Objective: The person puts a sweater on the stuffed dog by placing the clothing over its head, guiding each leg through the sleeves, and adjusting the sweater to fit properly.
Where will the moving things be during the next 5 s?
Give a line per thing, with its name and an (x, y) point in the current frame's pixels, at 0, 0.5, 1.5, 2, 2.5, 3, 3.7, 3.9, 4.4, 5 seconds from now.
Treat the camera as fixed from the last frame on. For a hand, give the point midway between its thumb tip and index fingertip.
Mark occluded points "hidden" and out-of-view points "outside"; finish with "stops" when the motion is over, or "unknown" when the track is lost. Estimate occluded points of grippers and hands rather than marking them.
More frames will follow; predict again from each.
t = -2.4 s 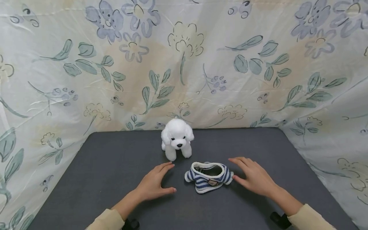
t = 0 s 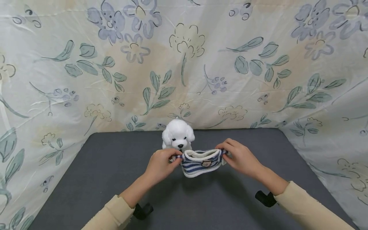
blue and white striped sweater: (201, 163) (196, 144) (179, 121) (177, 122) (176, 125) (175, 125) (175, 125) (175, 125) (176, 132) (177, 141)
left hand: (182, 159) (176, 138) (161, 113) (157, 115) (159, 122) (155, 123) (168, 138) (168, 138) (167, 142) (166, 151)
right hand: (221, 154) (216, 133) (202, 111) (197, 111) (195, 117) (192, 121) (188, 133) (189, 133) (189, 141) (189, 151)

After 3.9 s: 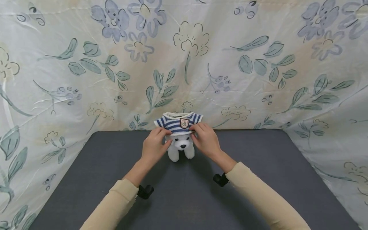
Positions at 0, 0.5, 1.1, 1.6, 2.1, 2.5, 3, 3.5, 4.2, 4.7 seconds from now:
white stuffed dog: (181, 142) (181, 142) (181, 142) (181, 142) (181, 142) (181, 142) (180, 133) stops
blue and white striped sweater: (179, 125) (180, 131) (180, 140) (181, 148) stops
left hand: (172, 137) (170, 142) (170, 150) (171, 153) (172, 151) (174, 136) (174, 130) stops
right hand: (192, 133) (193, 141) (193, 150) (193, 154) (193, 151) (190, 134) (186, 130) stops

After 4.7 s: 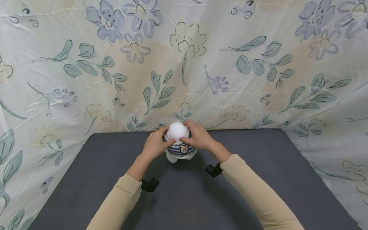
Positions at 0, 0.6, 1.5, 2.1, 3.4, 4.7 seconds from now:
right hand: (183, 132) (186, 136) (186, 135) (188, 137) (188, 139) (188, 141)

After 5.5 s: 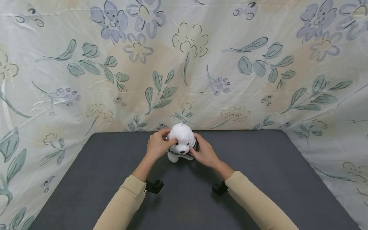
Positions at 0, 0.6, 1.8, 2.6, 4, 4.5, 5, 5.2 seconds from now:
left hand: (175, 135) (175, 135) (175, 136) (171, 137) (169, 142) (171, 140) stops
right hand: (192, 141) (191, 143) (185, 132) (185, 133) (189, 131) (190, 137) (187, 139) (187, 139)

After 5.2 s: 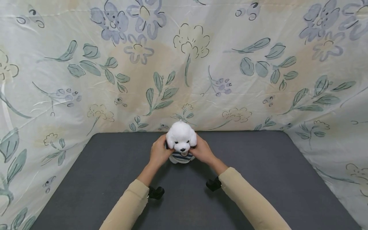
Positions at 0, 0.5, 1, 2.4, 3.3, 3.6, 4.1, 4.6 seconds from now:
white stuffed dog: (182, 142) (184, 145) (188, 150) (196, 172) (194, 170) (191, 171) (191, 176) (192, 177)
blue and white striped sweater: (182, 157) (185, 162) (189, 164) (196, 158) (194, 154) (190, 154) (197, 156) (195, 155)
left hand: (174, 142) (177, 144) (182, 147) (189, 157) (183, 155) (182, 149) (199, 164) (197, 169)
right hand: (188, 140) (192, 142) (195, 146) (204, 155) (203, 155) (201, 155) (199, 155) (204, 150)

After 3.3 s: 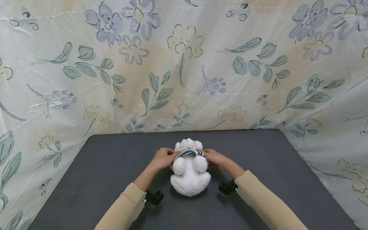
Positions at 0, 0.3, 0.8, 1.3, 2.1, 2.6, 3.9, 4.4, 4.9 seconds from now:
white stuffed dog: (190, 169) (187, 170) (187, 174) (188, 176) (188, 174) (188, 175) (185, 174) stops
blue and white striped sweater: (190, 153) (186, 154) (193, 155) (191, 154) (186, 151) (182, 150) (184, 151) (184, 156) (186, 157)
left hand: (180, 155) (178, 148) (194, 162) (193, 168) (192, 169) (192, 169) (188, 157) (192, 159) (190, 161)
right hand: (199, 154) (197, 154) (195, 154) (200, 149) (192, 157) (190, 153) (188, 156) (189, 159) (192, 160)

